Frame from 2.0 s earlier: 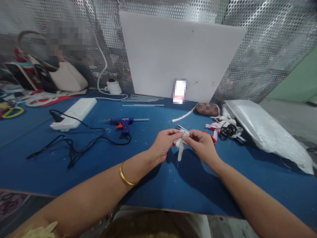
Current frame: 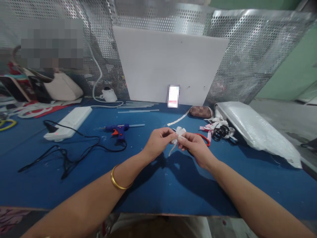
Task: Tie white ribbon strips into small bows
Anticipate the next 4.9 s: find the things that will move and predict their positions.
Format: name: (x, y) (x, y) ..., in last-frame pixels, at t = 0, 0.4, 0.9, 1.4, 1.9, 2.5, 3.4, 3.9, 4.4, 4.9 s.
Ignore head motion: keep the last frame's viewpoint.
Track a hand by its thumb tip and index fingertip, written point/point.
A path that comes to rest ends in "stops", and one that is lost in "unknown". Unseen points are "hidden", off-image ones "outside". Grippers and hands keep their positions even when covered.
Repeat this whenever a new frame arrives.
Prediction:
white ribbon bow: (178, 136) (179, 138) (178, 137) (176, 136) (177, 143) (179, 141) (176, 147) (179, 138) (178, 143) (177, 138)
right hand: (178, 139)/(178, 142) (178, 142)/(178, 145) (176, 141)/(176, 146) (178, 145)/(178, 153) (181, 136)/(181, 139) (182, 136)/(182, 139) (180, 142)/(179, 143) (182, 136)/(181, 136) (180, 140)/(181, 141) (182, 134)/(180, 136)

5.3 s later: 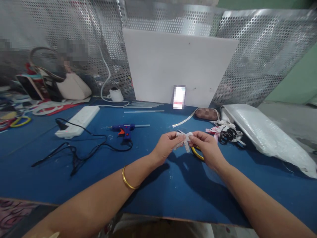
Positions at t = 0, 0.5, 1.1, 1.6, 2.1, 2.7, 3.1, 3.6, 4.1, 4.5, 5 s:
left hand: (186, 135)/(187, 139) (185, 137)/(184, 139) (183, 136)/(182, 137) (185, 138)/(184, 139) (185, 140)/(183, 142) (184, 141)/(181, 141) (182, 136)/(179, 138) (183, 136)/(181, 142) (182, 139)/(181, 143) (184, 135)/(182, 141) (186, 136)/(184, 143)
right hand: (189, 136)/(189, 139) (183, 142)/(183, 146) (182, 143)/(180, 148) (180, 145)/(178, 148) (180, 143)/(183, 152) (181, 146)/(186, 155) (186, 138)/(184, 143) (181, 142)/(184, 154) (182, 145)/(187, 154) (189, 136)/(187, 147) (191, 135)/(191, 141)

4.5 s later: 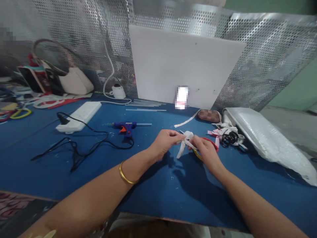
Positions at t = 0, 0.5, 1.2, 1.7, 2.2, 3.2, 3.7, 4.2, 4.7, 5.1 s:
white ribbon bow: (186, 140) (190, 144) (190, 147) (189, 142) (187, 143) (191, 147) (190, 146) (188, 143) (189, 147) (187, 148)
left hand: (187, 136)/(185, 142) (190, 138)/(187, 144) (192, 144)/(190, 147) (192, 143)/(190, 144) (191, 143)/(189, 145) (193, 145)/(189, 145) (192, 142)/(190, 144) (188, 137)/(186, 140) (189, 139)/(187, 141) (189, 139)/(187, 143)
right hand: (193, 138)/(189, 148) (194, 137)/(194, 143) (191, 143)/(191, 145) (192, 140)/(192, 144) (191, 141)/(191, 143) (193, 139)/(192, 141) (192, 140)/(191, 142) (191, 140)/(189, 143) (189, 142)/(188, 145) (187, 146)/(189, 148)

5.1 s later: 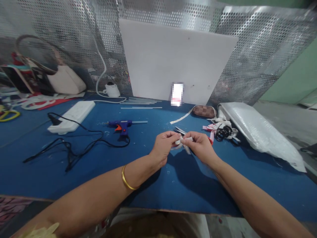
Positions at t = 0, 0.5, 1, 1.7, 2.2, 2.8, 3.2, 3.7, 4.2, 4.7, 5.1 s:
white ribbon bow: (182, 143) (183, 137) (182, 141) (181, 136) (180, 138) (183, 140) (182, 144) (183, 137) (182, 142) stops
right hand: (182, 141)/(184, 143) (184, 137)/(183, 136) (187, 135)/(186, 138) (189, 130)/(186, 138) (186, 134)/(184, 138) (185, 136)/(184, 139) (182, 140)/(183, 143) (185, 135)/(184, 138) stops

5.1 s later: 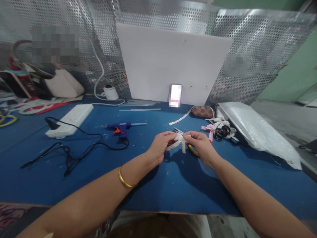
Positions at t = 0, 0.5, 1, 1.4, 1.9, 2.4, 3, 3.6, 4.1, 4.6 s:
left hand: (179, 135)/(179, 137) (181, 132)/(180, 137) (184, 137)/(181, 141) (185, 138)/(181, 142) (184, 137)/(180, 142) (183, 140)/(180, 142) (182, 140)/(180, 141) (182, 141)/(181, 143) (182, 142)/(182, 143) (181, 140)/(184, 141)

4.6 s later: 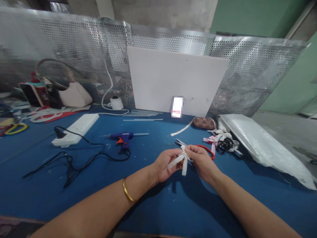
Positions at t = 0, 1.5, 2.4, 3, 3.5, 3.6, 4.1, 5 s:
white ribbon bow: (182, 157) (185, 146) (186, 151) (187, 152) (188, 151) (187, 148) (185, 146) (185, 150)
left hand: (183, 152)/(187, 154) (187, 140)/(185, 146) (189, 144)/(187, 149) (189, 148)/(187, 152) (189, 148)/(186, 151) (188, 145)/(185, 150) (187, 143)/(184, 148) (191, 146)/(187, 153)
right hand: (185, 150)/(187, 155) (186, 141)/(188, 147) (188, 145)/(188, 149) (186, 143)/(188, 148) (188, 143)/(188, 148) (188, 142)/(188, 146) (186, 142)/(187, 147) (187, 145)/(188, 152)

